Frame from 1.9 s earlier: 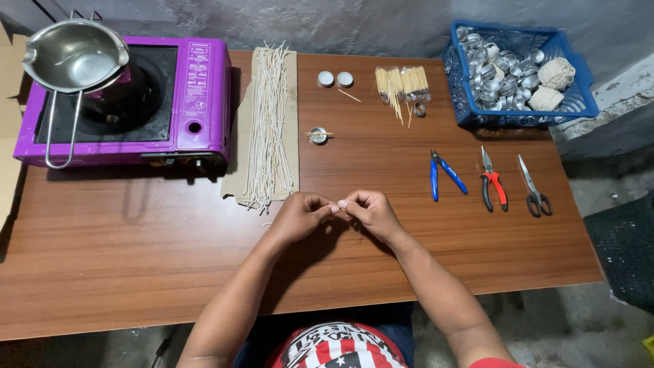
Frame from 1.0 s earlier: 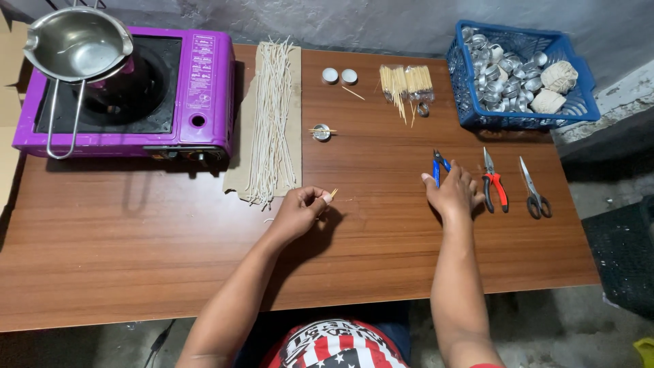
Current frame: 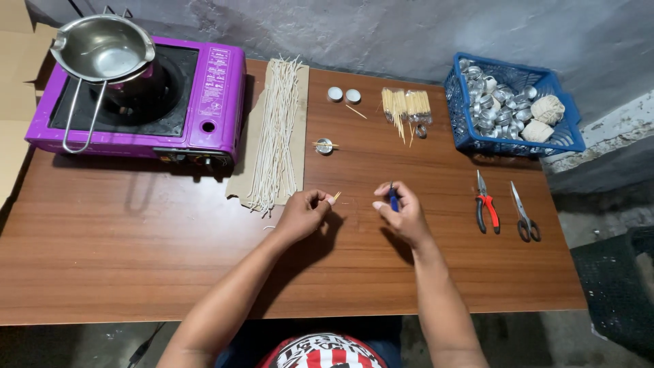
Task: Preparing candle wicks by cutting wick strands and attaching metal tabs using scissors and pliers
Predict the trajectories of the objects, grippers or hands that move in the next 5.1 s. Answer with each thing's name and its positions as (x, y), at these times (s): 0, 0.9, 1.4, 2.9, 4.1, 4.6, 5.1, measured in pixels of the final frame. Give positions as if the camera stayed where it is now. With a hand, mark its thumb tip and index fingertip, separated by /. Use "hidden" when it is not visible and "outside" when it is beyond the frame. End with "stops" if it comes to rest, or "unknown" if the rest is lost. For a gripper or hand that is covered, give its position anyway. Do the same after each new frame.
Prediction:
blue-handled wire cutters: (393, 199) (364, 205) (347, 221) (346, 220) (349, 224) (358, 210) (362, 201)
left hand: (329, 204)/(333, 205) (331, 199)/(334, 199) (323, 193)/(326, 193) (331, 197)/(334, 196) stops
right hand: (376, 205)/(380, 194) (348, 205)/(354, 193) (337, 234)/(338, 220) (335, 226)/(339, 226) (342, 223)/(342, 227) (348, 220)/(348, 205) (351, 210)/(348, 202)

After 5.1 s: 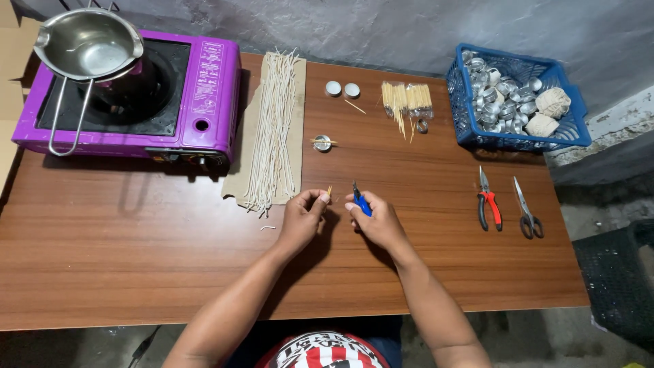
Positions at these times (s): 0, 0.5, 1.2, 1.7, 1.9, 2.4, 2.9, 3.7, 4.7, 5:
blue-handled wire cutters: (361, 201) (432, 167) (443, 173) (448, 174) stops
bound pair of toothpicks: (327, 196) (328, 197) (333, 202) (340, 211) (338, 216) (343, 207) stops
left hand: (326, 197)/(330, 195) (327, 198)/(330, 198) (330, 205)/(334, 206) (333, 215)/(336, 213) (332, 217)/(334, 217) (337, 213)/(338, 207) (336, 214)/(335, 207) (339, 213)/(333, 206) (333, 210)/(336, 211) (336, 212)/(338, 211)
right hand: (350, 209)/(347, 201) (426, 167)/(435, 166) (425, 170)/(436, 162) (347, 211)/(345, 210) (345, 214)/(342, 214) (349, 206)/(347, 207) (347, 208)/(344, 208) stops

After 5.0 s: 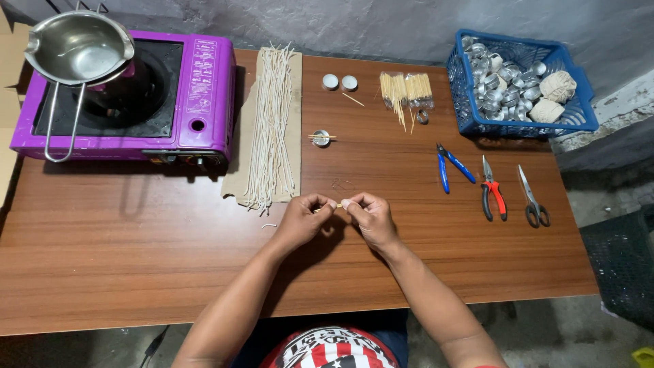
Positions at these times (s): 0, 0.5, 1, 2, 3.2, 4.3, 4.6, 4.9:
red and black needle-nose pliers: (490, 188) (490, 188) (490, 188) (490, 188) (490, 186) (345, 226) stops
bound pair of toothpicks: (338, 205) (340, 204) (340, 204) (339, 203) (326, 191) stops
left hand: (334, 207)/(337, 206) (333, 205)/(337, 204) (335, 206)/(337, 207) (331, 208)/(332, 208) (320, 194)/(320, 198) stops
right hand: (347, 206)/(345, 203) (347, 204)/(346, 203) (348, 206)/(345, 204) (350, 202)/(347, 200) (481, 184)/(499, 182) (345, 230)/(350, 236) stops

